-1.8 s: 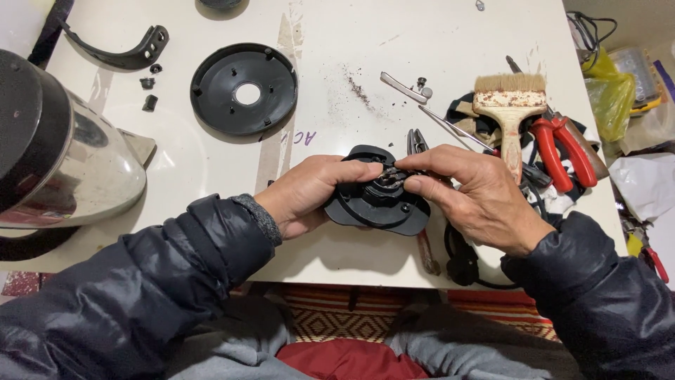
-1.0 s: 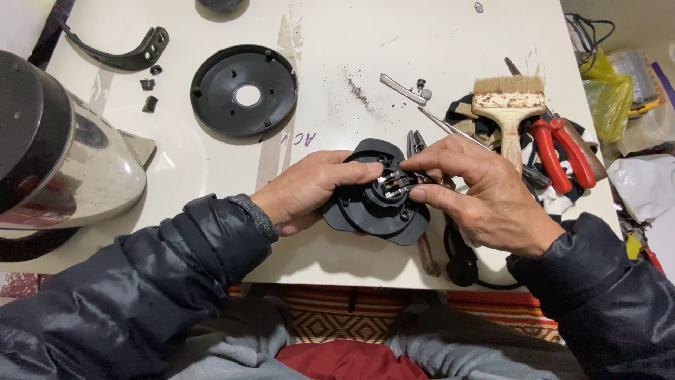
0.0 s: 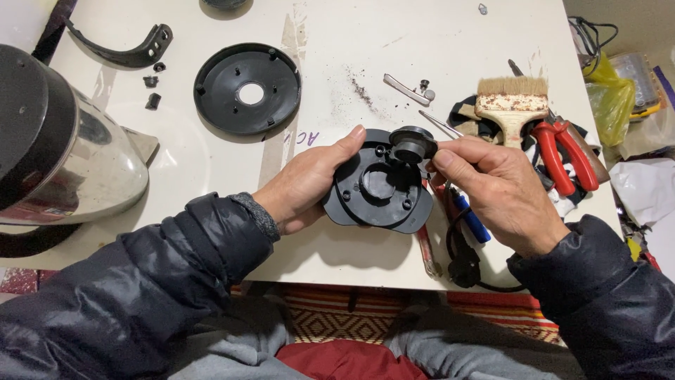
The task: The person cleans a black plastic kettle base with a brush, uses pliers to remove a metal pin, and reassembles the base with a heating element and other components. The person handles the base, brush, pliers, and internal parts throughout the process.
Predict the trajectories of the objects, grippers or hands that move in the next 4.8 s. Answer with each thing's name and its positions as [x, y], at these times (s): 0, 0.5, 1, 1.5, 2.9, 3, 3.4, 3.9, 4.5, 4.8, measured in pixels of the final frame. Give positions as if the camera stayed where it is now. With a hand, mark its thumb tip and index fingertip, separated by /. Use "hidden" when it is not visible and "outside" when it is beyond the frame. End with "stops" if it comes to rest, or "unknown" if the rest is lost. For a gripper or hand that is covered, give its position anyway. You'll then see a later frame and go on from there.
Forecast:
black plastic kettle base plate: [377, 183] [376, 182] [376, 180] [375, 180] [370, 177] [368, 175] [364, 173] [355, 167] [345, 153] [340, 145]
round black kettle connector with power cord: [412, 145] [414, 144] [413, 146] [414, 147] [414, 147] [414, 147] [416, 146] [416, 145] [416, 149] [414, 166]
left hand: [361, 127]/[385, 161] [355, 122]/[384, 159] [355, 122]/[383, 156] [354, 121]/[382, 157] [358, 153]/[362, 162] [355, 151]/[359, 160] [351, 149]/[351, 158] [341, 144]/[344, 154] [329, 136]/[341, 130] [323, 131]/[337, 122]
right hand: [437, 156]/[426, 174] [438, 156]/[428, 174] [438, 157]/[422, 157] [439, 157]/[423, 153] [439, 159]/[421, 146] [439, 158]/[422, 144] [443, 158]/[428, 142] [442, 158]/[427, 144] [441, 165]/[430, 142] [436, 178]/[421, 160]

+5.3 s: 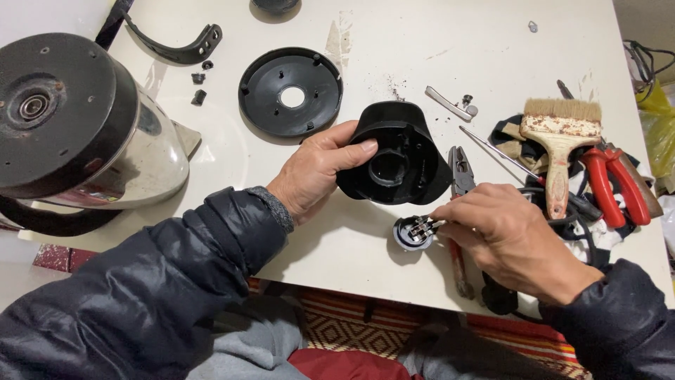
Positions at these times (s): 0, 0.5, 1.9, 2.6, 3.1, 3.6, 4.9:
black plastic kettle base plate: [392, 156] [401, 159] [422, 167] [415, 168] [390, 155] [396, 157] [454, 143]
left hand: [373, 144]/[387, 137] [382, 149]/[396, 136] [409, 156]/[424, 151] [391, 140]/[407, 153] [375, 131]/[347, 158] [377, 127]/[384, 147] [350, 160]/[361, 142]
right hand: [445, 231]/[436, 218] [453, 236]/[447, 211] [415, 230]/[405, 194] [423, 233]/[414, 181] [479, 194]/[480, 195] [437, 219]/[441, 173] [460, 195]/[494, 125]

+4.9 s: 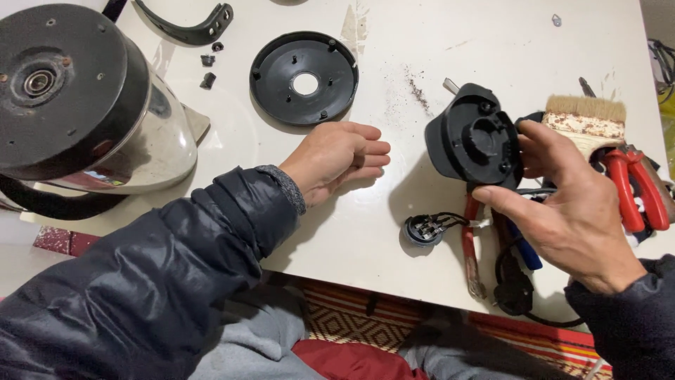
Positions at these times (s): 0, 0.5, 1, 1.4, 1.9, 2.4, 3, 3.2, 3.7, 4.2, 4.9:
black plastic kettle base plate: [477, 138] [510, 123] [559, 111] [568, 113] [618, 95] [611, 105] [480, 131] [459, 144] [452, 147] [468, 136] [484, 135]
left hand: [367, 152]/[378, 134] [369, 153]/[384, 123] [398, 127]/[407, 124] [360, 105]/[358, 93] [443, 119]/[450, 110] [498, 105]/[502, 85] [442, 67]/[463, 111] [439, 93]/[456, 109] [432, 98]/[446, 116] [422, 97]/[431, 118] [291, 204]/[288, 202]
right hand: [482, 192]/[519, 122] [511, 182]/[554, 113] [549, 176]/[600, 102] [557, 176]/[611, 104] [598, 162]/[668, 97] [596, 169]/[656, 102] [490, 184]/[534, 111] [476, 191]/[511, 124] [469, 198]/[511, 121] [480, 191]/[521, 120] [488, 187]/[513, 136]

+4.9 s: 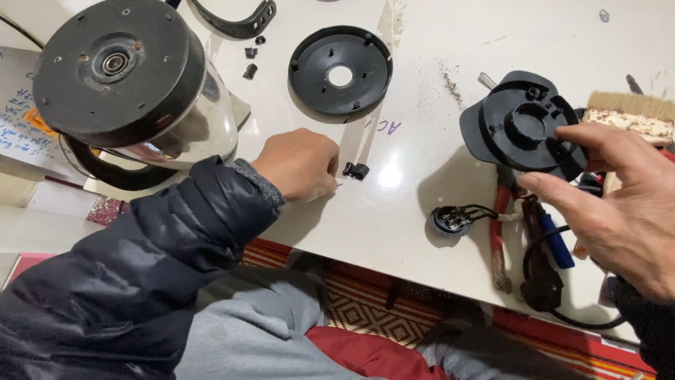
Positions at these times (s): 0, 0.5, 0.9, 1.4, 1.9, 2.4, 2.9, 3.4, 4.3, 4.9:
black plastic kettle base plate: [524, 125] [618, 105] [645, 101] [661, 110] [570, 132] [497, 164] [486, 161] [488, 156] [435, 123] [436, 131]
round black kettle connector with power cord: [448, 221] [448, 221] [448, 221] [448, 221] [448, 221] [448, 221] [448, 221] [448, 221] [448, 221] [463, 210]
left hand: [325, 187]/[323, 185] [335, 177]/[330, 185] [448, 133]/[449, 139] [505, 113]/[502, 114] [495, 123]/[502, 120] [462, 157]/[470, 160] [451, 156]/[459, 164] [452, 161]/[458, 147] [403, 122]/[416, 117] [409, 127]/[420, 125]
right hand: [525, 176]/[555, 126] [608, 163]/[644, 120] [636, 159]/[671, 119] [653, 167]/outside [574, 192]/[616, 134] [510, 228]/[571, 140] [502, 214]/[545, 139] [505, 208]/[547, 136] [501, 208]/[523, 162] [498, 203]/[482, 194]

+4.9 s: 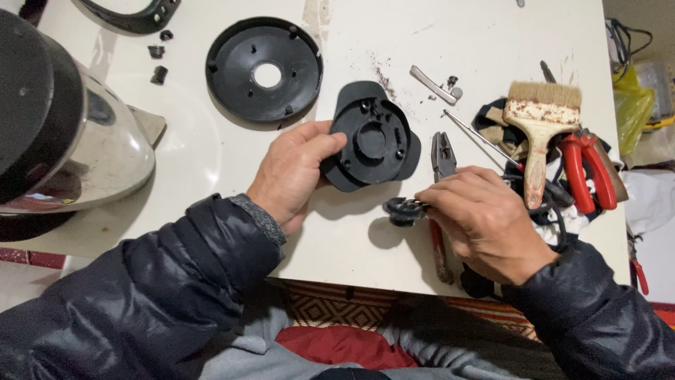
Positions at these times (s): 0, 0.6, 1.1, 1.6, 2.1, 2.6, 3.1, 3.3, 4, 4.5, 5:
black plastic kettle base plate: [370, 138] [380, 164] [380, 165] [389, 168] [394, 168] [388, 156] [401, 161] [421, 182] [422, 197] [424, 196] [428, 185]
round black kettle connector with power cord: [404, 210] [436, 169] [437, 168] [434, 171] [435, 170] [449, 161] [467, 157] [459, 158] [504, 147] [505, 146] [521, 154]
left hand: [342, 137]/[354, 132] [356, 144]/[365, 149] [363, 149]/[367, 149] [372, 160]/[376, 147] [381, 171]/[380, 141] [376, 142]/[373, 127] [404, 177]/[388, 149] [413, 142]/[403, 174] [422, 199]/[410, 190] [425, 200]/[410, 196] [420, 194]/[400, 191]
right hand: [434, 204]/[420, 196] [458, 189]/[454, 152] [459, 189]/[456, 150] [455, 190]/[451, 152] [456, 189]/[451, 153] [465, 182]/[456, 161] [475, 181]/[462, 172] [472, 186]/[458, 173] [479, 180]/[481, 174] [478, 181]/[486, 177] [487, 178]/[497, 167]

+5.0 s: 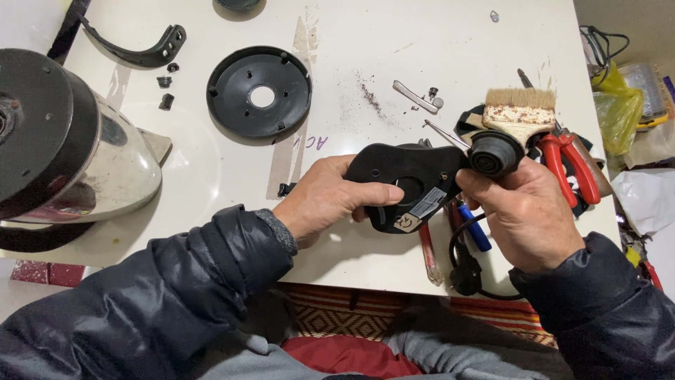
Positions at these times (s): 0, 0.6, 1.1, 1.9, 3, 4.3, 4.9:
black plastic kettle base plate: [406, 187] [408, 184] [408, 180] [406, 174] [386, 166] [383, 172] [389, 174]
round black kettle connector with power cord: [494, 154] [498, 151] [501, 148] [499, 152] [469, 172] [436, 161] [407, 183]
left hand: [397, 195]/[379, 193] [391, 184]/[384, 187] [381, 164]/[377, 182] [381, 157]/[380, 178] [358, 173]/[348, 139] [356, 181]/[364, 129] [368, 190]/[382, 141]
right hand: [462, 178]/[470, 167] [465, 175]/[474, 165] [467, 173]/[477, 162] [465, 174]/[478, 167] [446, 183]/[444, 158] [446, 185]/[454, 159] [430, 194]/[423, 176]

